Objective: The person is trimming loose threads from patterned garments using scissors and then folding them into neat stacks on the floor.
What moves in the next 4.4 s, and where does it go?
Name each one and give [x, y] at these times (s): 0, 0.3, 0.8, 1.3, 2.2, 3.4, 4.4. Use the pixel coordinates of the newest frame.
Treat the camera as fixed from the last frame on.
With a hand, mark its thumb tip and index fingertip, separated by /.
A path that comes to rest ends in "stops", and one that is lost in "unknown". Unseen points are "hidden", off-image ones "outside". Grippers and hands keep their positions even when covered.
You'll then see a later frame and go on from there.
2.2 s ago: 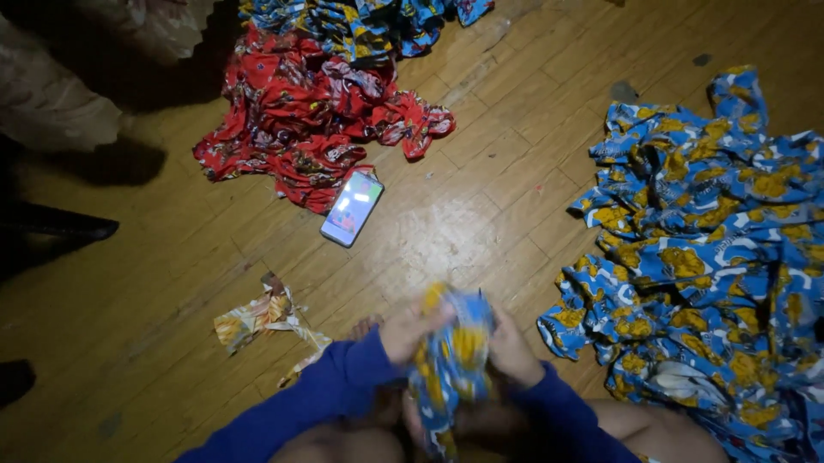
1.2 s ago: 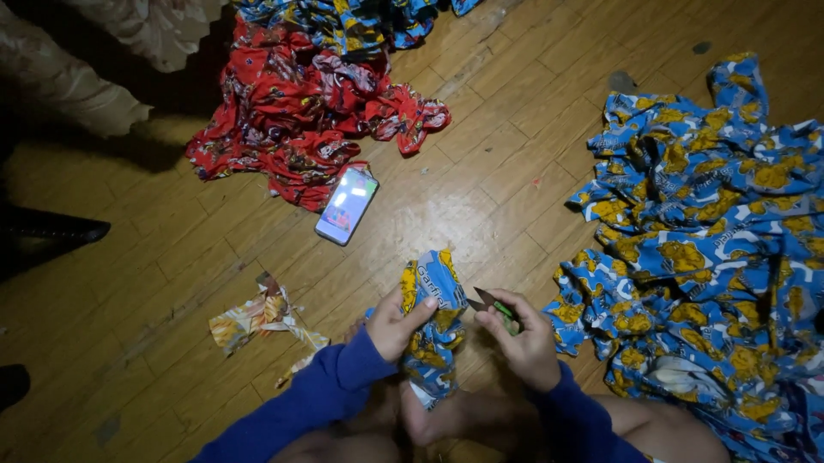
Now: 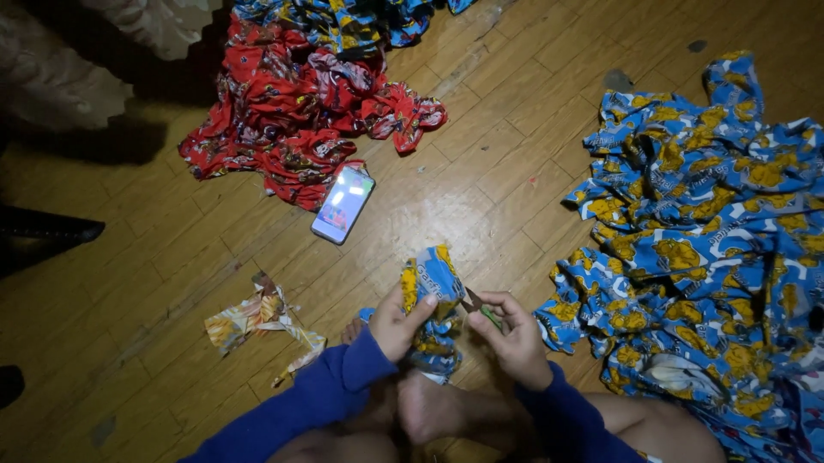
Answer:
green-handled thread snips: [483, 310] [488, 316] [592, 309] [560, 272] [525, 273] hidden [559, 331]
small blue and yellow patterned shirt: [431, 309] [437, 309] [472, 341] [460, 228] [465, 229] [493, 209] [485, 256]
left hand: [431, 301]/[434, 293] [437, 308]/[440, 298] [423, 378]/[409, 355] [400, 266]/[398, 258] [433, 254]/[432, 257] [378, 155]/[385, 137] [416, 326]/[418, 297]
right hand: [474, 321]/[473, 300] [474, 321]/[473, 305] [553, 320]/[557, 321] [536, 275]/[548, 269] [506, 280]/[518, 270] [667, 218]/[670, 212] [549, 337]/[557, 321]

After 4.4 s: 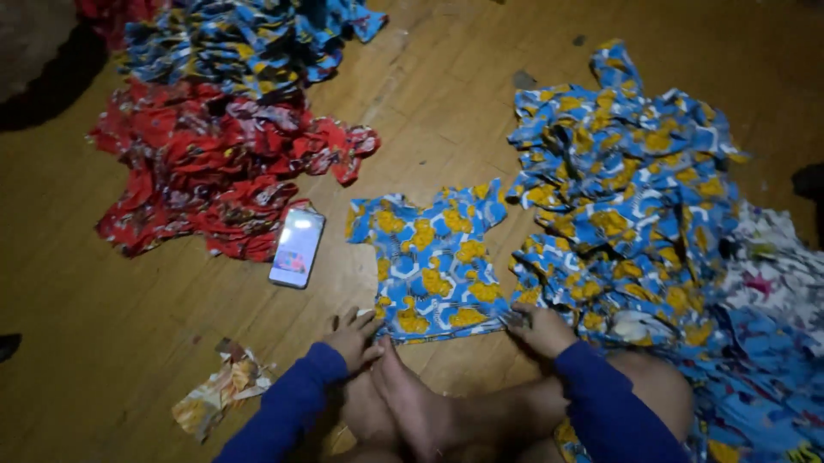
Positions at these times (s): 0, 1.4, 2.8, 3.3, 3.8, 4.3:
green-handled thread snips: [518, 319] [544, 359] [543, 413] hidden hidden hidden
small blue and yellow patterned shirt: [433, 266] [414, 250] stops
blue and yellow patterned shorts: hidden [480, 335] [476, 370] [446, 349] [469, 386] [508, 332]
left hand: [384, 351]/[380, 322] [464, 352]/[468, 327] [478, 426]/[470, 418] [340, 375]/[302, 391] [461, 440]/[446, 432] [414, 354]/[386, 342]
right hand: [510, 327]/[514, 310] [511, 355]/[505, 336] [517, 431]/[517, 421] [605, 326]/[585, 306] [538, 407]/[528, 408] [628, 338]/[611, 302]

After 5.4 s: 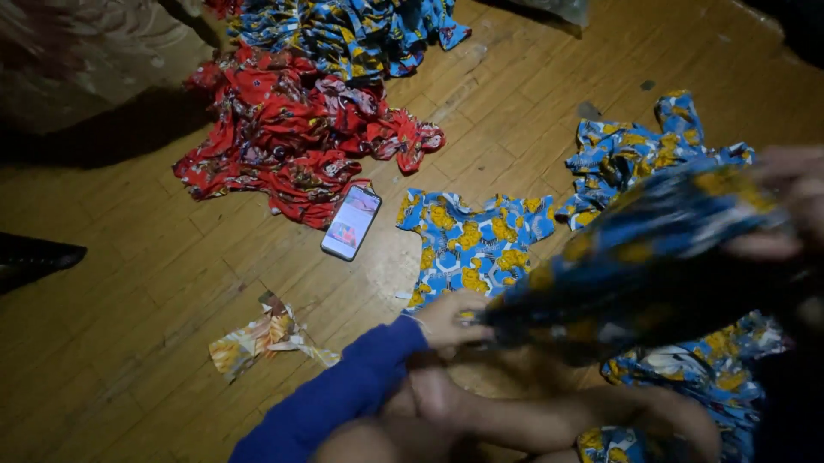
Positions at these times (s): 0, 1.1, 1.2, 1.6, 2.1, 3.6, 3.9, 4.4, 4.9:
green-handled thread snips: hidden [510, 288] [516, 291] [551, 293] [512, 325] [552, 310] [525, 263] hidden hidden
small blue and yellow patterned shirt: [472, 244] [472, 244] [472, 244] [472, 244] [472, 244] [472, 271] [469, 236] [471, 222] [473, 215]
blue and yellow patterned shorts: [631, 264] [482, 310] [481, 312] [492, 302] [502, 290] [468, 254] hidden hidden hidden
left hand: [488, 336]/[495, 319] [477, 299]/[465, 280] [469, 294]/[467, 283] [430, 263]/[442, 259] [491, 309]/[493, 285] [401, 299]/[398, 284] [406, 230]/[410, 222] [458, 243]/[461, 219] [441, 231]/[444, 211]
right hand: [741, 246]/[735, 229] [479, 301]/[489, 295] [488, 297]/[491, 289] [537, 292]/[529, 282] [509, 282]/[497, 288] [531, 325]/[533, 312] [541, 237]/[535, 231] [477, 255]/[470, 231] [458, 280]/[458, 250]

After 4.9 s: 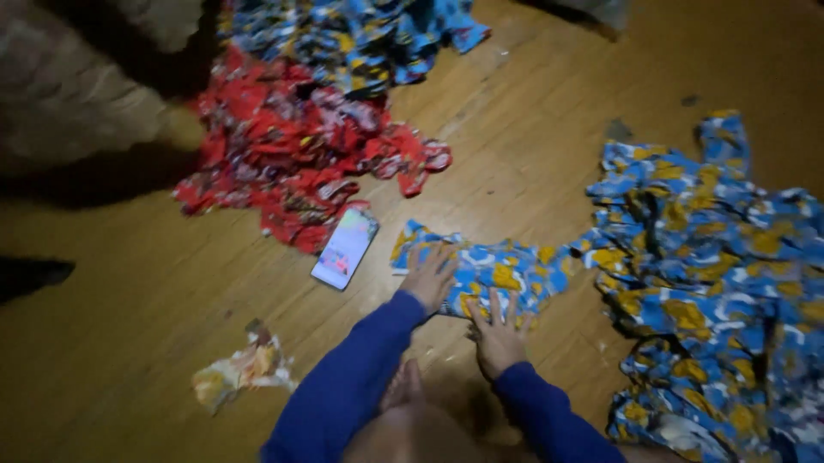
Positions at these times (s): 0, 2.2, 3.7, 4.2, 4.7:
small blue and yellow patterned shirt: [487, 277] [585, 280] stops
blue and yellow patterned garment: hidden [275, 386] [346, 387] stops
blue and yellow patterned garment: outside outside outside [365, 348] [403, 423]
left hand: [453, 282]/[457, 260] [277, 327]/[268, 341] [483, 444]/[495, 376] [344, 438]/[361, 374] [384, 413]/[390, 378]
right hand: [469, 333]/[471, 300] outside/[782, 454] outside [713, 446]/[727, 439] outside

